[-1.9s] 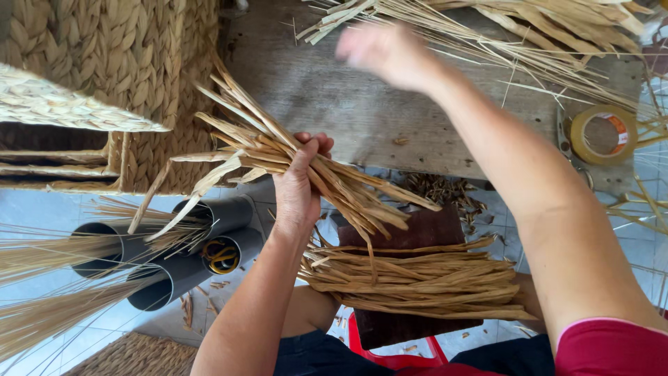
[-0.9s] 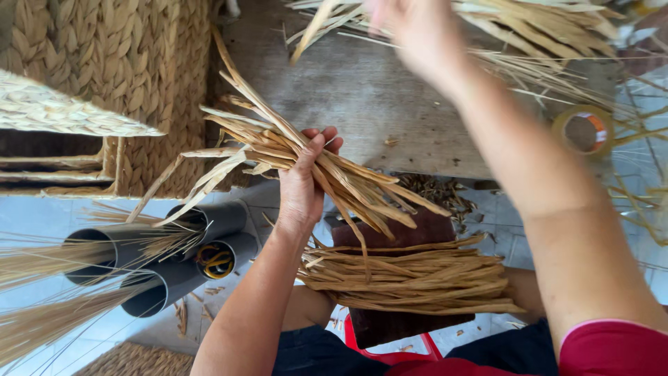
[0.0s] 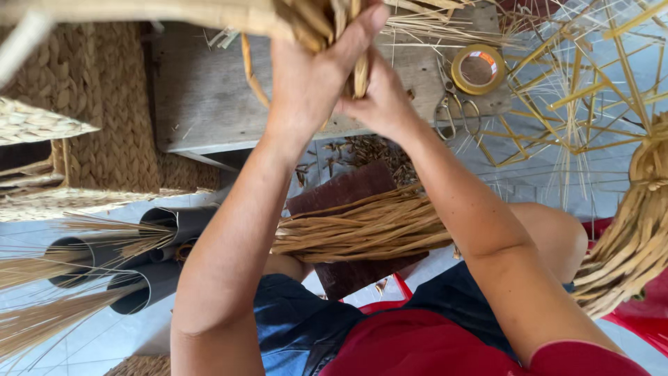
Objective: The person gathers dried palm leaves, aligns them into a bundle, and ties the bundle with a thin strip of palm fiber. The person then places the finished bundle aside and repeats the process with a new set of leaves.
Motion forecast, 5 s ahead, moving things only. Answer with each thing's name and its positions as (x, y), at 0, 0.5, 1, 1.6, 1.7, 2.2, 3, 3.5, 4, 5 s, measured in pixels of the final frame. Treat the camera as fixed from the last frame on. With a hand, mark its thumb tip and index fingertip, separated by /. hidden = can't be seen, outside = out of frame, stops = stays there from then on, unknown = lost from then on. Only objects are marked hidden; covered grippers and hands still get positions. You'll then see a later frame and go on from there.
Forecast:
bunch of loose dried palm leaves: (303, 21) (314, 27) (155, 253) (310, 341) (307, 364) (299, 342) outside outside outside (318, 375)
left hand: (371, 27)/(357, 18) (339, 14)/(335, 16) (270, 284)/(217, 220) outside outside/(244, 348) (329, 364)/(306, 325) outside/(298, 351) outside/(323, 373) outside/(339, 375) outside/(314, 344)
right hand: (324, 100)/(336, 55) (317, 90)/(321, 41) (292, 214)/(248, 177) (310, 337)/(288, 327) (316, 337)/(294, 330) outside outside/(306, 344) outside/(320, 341) outside/(331, 347) outside

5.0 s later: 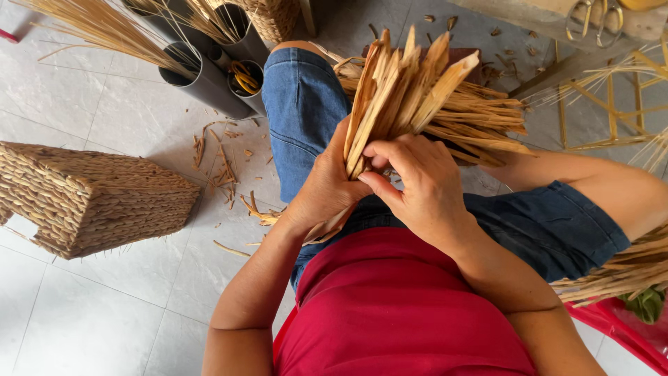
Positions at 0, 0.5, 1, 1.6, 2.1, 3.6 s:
bunch of loose dried palm leaves: (371, 131) (367, 141) (370, 156) (371, 167) (372, 169) (385, 184)
left hand: (387, 183)/(373, 114) (386, 189)/(370, 108) (375, 202)/(367, 123) (365, 221)/(369, 147) (364, 221)/(370, 151) (387, 231)/(404, 173)
right hand: (361, 175)/(370, 155) (369, 173)/(376, 154) (404, 131)/(417, 130) (454, 107)/(474, 93) (431, 110)/(420, 92) (460, 124)/(438, 76)

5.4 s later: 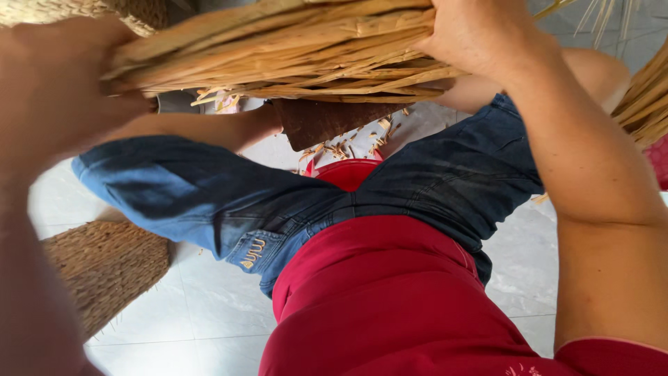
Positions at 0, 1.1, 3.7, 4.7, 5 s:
bunch of loose dried palm leaves: (277, 44) (320, 66) (349, 30) (310, 68) (315, 67)
thin palm fiber strip: hidden hidden outside (359, 104) (357, 110)
left hand: (140, 102)/(138, 55) (382, 99)/(372, 9) (334, 65)/(344, 15) (358, 84)/(364, 25) (359, 93)/(367, 20)

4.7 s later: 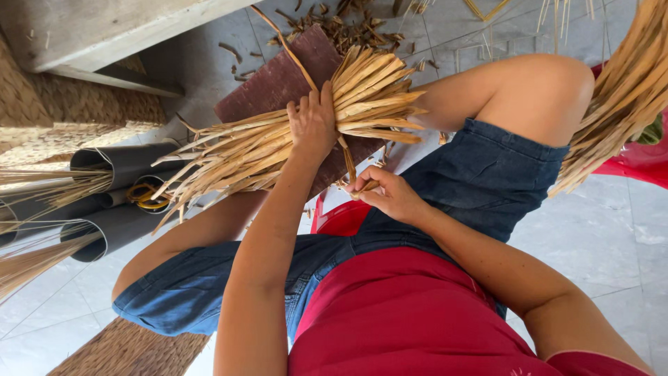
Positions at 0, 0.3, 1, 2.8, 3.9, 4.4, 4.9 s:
bunch of loose dried palm leaves: (287, 131) (291, 130) (295, 125) (297, 130) (302, 134) (289, 137) (298, 130)
thin palm fiber strip: (342, 148) (340, 159) (337, 151) (337, 151) (334, 166) (309, 100) (321, 102)
large tied bundle of dried palm leaves: (626, 89) (626, 89) (624, 73) hidden (634, 80) stops
left hand: (336, 131)/(325, 80) (338, 140)/(325, 77) (329, 141)/(318, 85) (336, 143)/(321, 77) (312, 82)/(303, 82) (312, 95)/(309, 93) (328, 153)/(316, 91)
right hand: (363, 195)/(359, 188) (349, 208)/(344, 201) (652, 5)/outside unknown

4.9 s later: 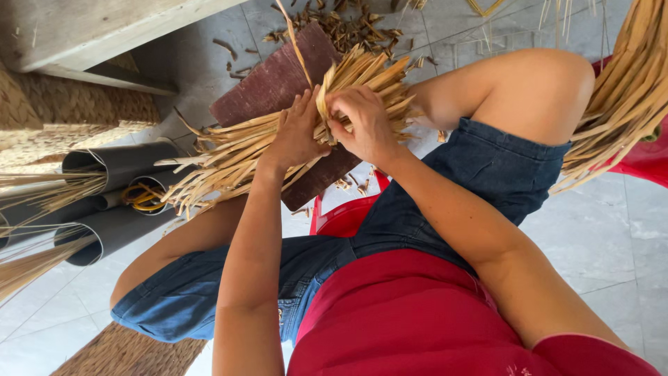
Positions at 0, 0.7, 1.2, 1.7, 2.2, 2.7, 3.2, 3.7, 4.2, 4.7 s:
bunch of loose dried palm leaves: (297, 131) (284, 121) (288, 121) (287, 126) (287, 126) (302, 118) (173, 283) stops
thin palm fiber strip: (322, 102) (338, 132) (468, 200) (459, 86) hidden hidden hidden hidden hidden hidden
large tied bundle of dried palm leaves: (628, 89) (628, 89) (628, 89) (628, 89) (628, 89) (658, 49) outside (464, 189) (268, 285) outside
wide palm fiber binding strip: hidden hidden hidden hidden hidden hidden hidden (289, 63) (122, 88) (202, 126)
left hand: (328, 153)/(315, 90) (313, 129)/(297, 69) (319, 131)/(303, 71) (348, 154)/(347, 106) (319, 148)/(288, 75) (339, 133)/(319, 59) (349, 130)/(315, 52) (383, 186)/(411, 91) (254, 198)/(288, 108) (317, 226)/(336, 143)
right hand: (333, 123)/(335, 113) (371, 178)/(365, 173) (542, 220)/(528, 213) (476, 89)/(470, 73) (347, 81)/(342, 96) outside outside (508, 193)/(537, 121) (376, 233)/(368, 217) (352, 233)/(339, 217)

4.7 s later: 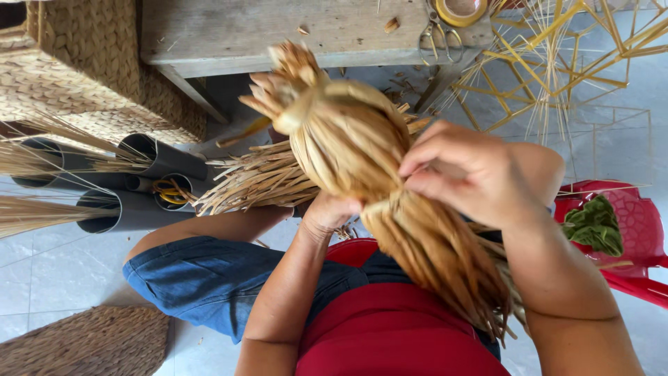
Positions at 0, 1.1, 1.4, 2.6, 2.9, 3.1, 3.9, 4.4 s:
large tied bundle of dried palm leaves: (381, 188) (366, 231) (379, 220) (396, 223) (414, 211) (398, 205) (403, 183) (381, 171)
wide palm fiber binding strip: (297, 110) (309, 159) (332, 148) (364, 157) (345, 113) (412, 90) hidden hidden
left hand: (358, 202)/(380, 157) (308, 189)/(347, 141) (303, 169)/(338, 134) (359, 212)/(363, 157) (395, 186)/(386, 141) (371, 174)/(371, 140) (359, 145)/(359, 119) (369, 206)/(379, 167)
right hand: (402, 184)/(402, 159) (384, 176)/(372, 148) (369, 139)/(360, 112) (363, 66)/(359, 72) (331, 39)/(320, 39) (462, 64)/(442, 38) (419, 221)/(421, 155) (390, 246)/(404, 177)

